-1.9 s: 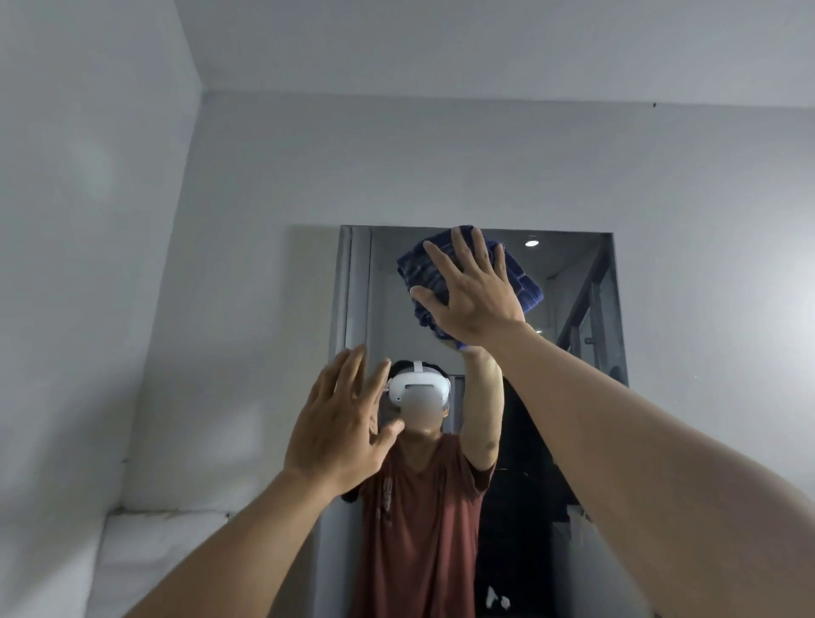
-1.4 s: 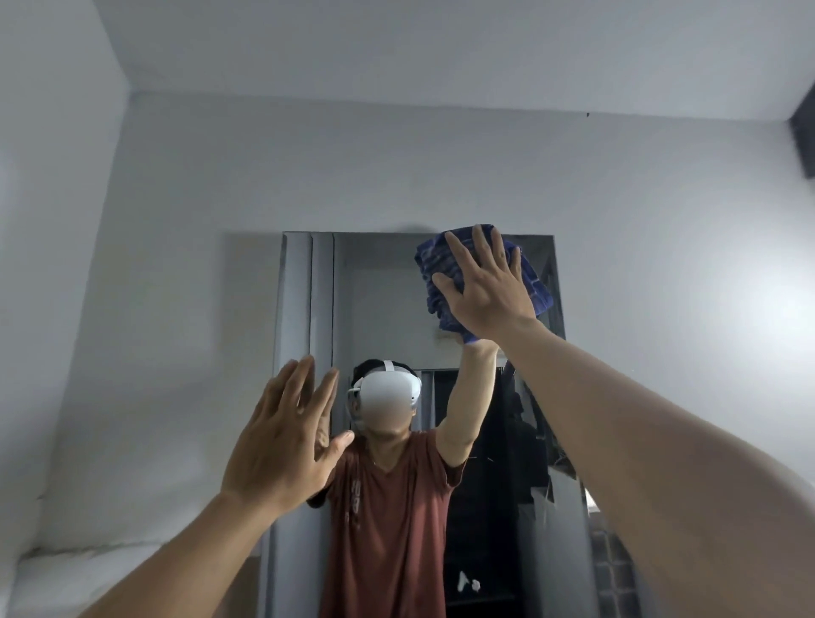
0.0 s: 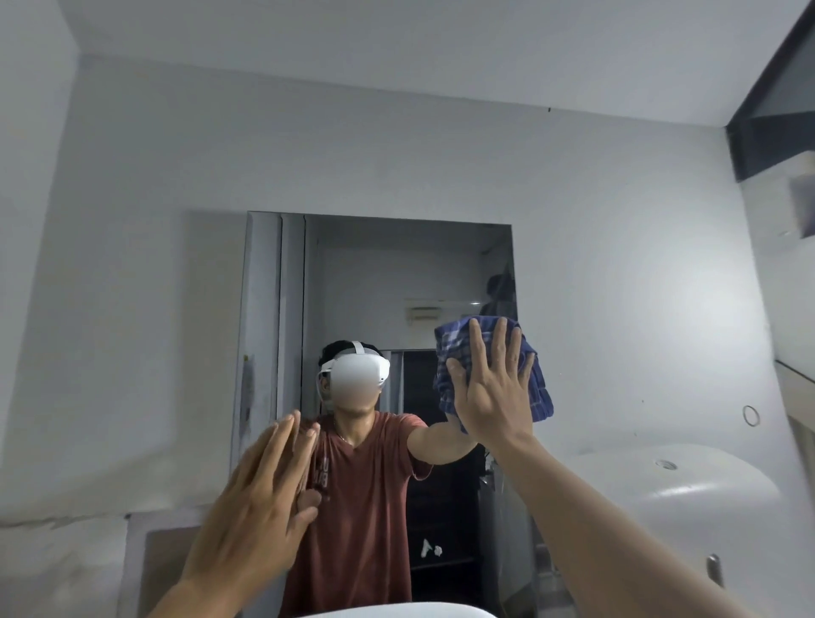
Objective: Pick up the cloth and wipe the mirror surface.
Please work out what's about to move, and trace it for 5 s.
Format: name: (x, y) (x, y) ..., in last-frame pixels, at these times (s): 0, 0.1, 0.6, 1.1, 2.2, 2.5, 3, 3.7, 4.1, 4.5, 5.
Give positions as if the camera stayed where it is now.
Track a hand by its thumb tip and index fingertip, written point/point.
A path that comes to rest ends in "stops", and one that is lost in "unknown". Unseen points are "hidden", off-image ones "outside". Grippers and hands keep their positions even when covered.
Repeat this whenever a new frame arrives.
blue plaid cloth: (492, 370) (490, 374) (428, 358) (313, 340) (385, 398) (425, 388) (436, 385) (475, 412) (469, 464) (424, 475) (296, 490)
left hand: (323, 497)/(308, 428) (310, 537)/(294, 456) (293, 578)/(295, 471) (298, 581)/(291, 490) (295, 574)/(285, 487) (300, 552)/(280, 484) (312, 449)/(307, 360) (315, 444)/(312, 356) (313, 413)/(311, 347) (304, 394)/(308, 329) (298, 385)/(307, 328)
right hand: (457, 358)/(479, 321) (458, 361)/(481, 326) (385, 348)/(409, 311) (267, 346)/(267, 304) (350, 424)/(336, 381) (380, 403)/(378, 354) (393, 395)/(396, 347) (448, 402)/(469, 367) (438, 456)/(461, 418) (384, 474)/(404, 429) (259, 516)/(251, 461)

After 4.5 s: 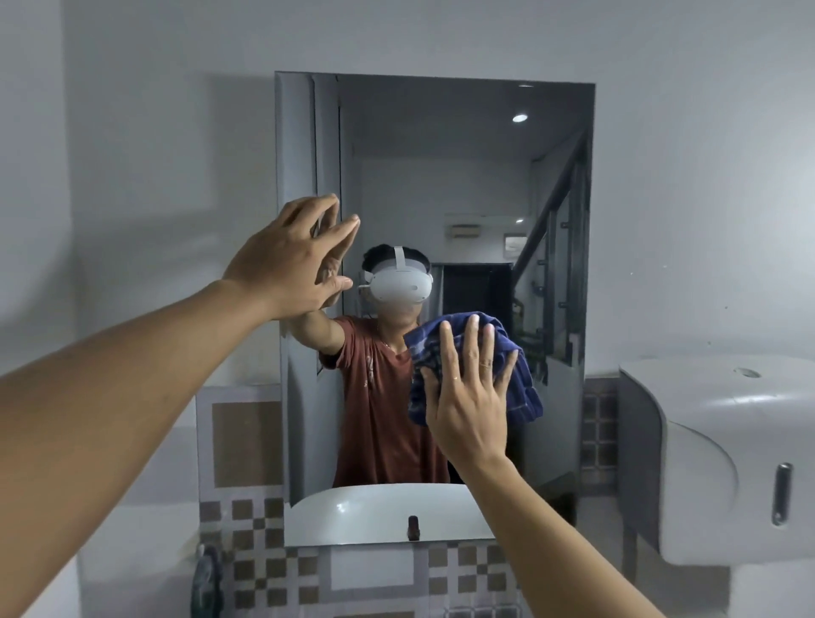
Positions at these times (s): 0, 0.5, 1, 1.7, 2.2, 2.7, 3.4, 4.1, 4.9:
blue plaid cloth: (471, 370) (344, 377) (347, 434) (467, 400) (535, 408) (520, 472) (397, 448) (436, 492) (527, 531)
left hand: (348, 284)/(350, 214) (342, 274)/(348, 213) (342, 275)/(345, 214) (361, 386)/(355, 316) (362, 378)/(358, 315) (352, 382)/(347, 324) (335, 361)/(350, 323) (342, 382)/(354, 334) (357, 402)/(358, 347)
right hand: (430, 366)/(451, 325) (311, 396)/(299, 347) (328, 466)/(296, 433) (429, 410)/(424, 366) (510, 400)/(524, 360) (491, 469)/(510, 425) (363, 479)/(356, 420) (415, 525)/(385, 479) (497, 543)/(503, 491)

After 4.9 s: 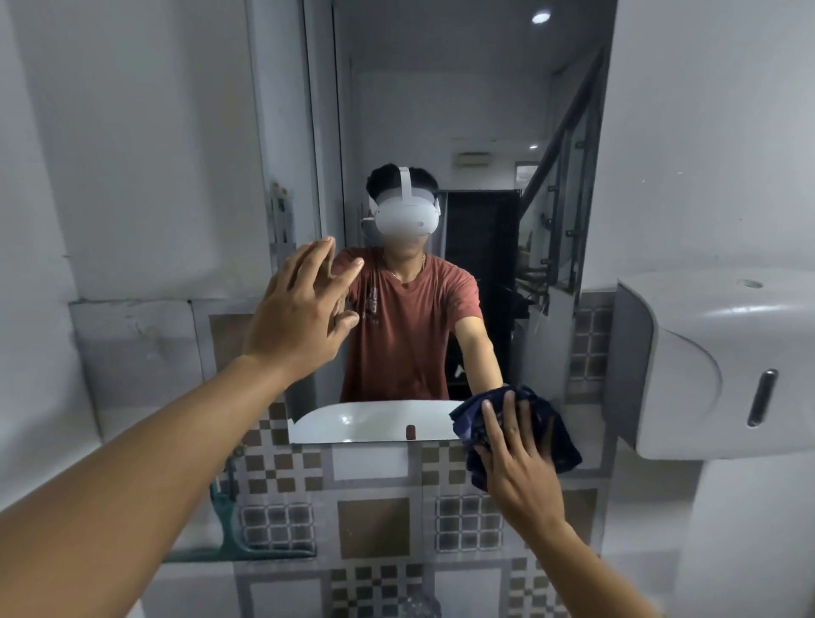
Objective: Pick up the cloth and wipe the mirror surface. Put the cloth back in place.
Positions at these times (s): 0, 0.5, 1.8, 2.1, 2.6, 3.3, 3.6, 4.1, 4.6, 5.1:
blue plaid cloth: (513, 433) (432, 415) (307, 433) (260, 412) (148, 372) (142, 351) (132, 364) (131, 367) (131, 346) (128, 361)
left hand: (351, 315)/(350, 259) (335, 291)/(333, 239) (293, 402)/(291, 404) (244, 358)/(242, 366) (133, 324)/(118, 306) (99, 309)/(125, 312) (84, 336)/(105, 331) (108, 322)/(129, 302) (90, 299)/(111, 286) (114, 323)/(130, 304)
right hand: (484, 443)/(493, 399) (413, 449)/(381, 415) (326, 391)/(304, 370) (334, 337)/(282, 354) (201, 326)/(170, 285) (165, 323)/(154, 305) (136, 336)/(152, 325) (151, 330)/(130, 300) (143, 297)/(132, 293) (130, 339)/(119, 311)

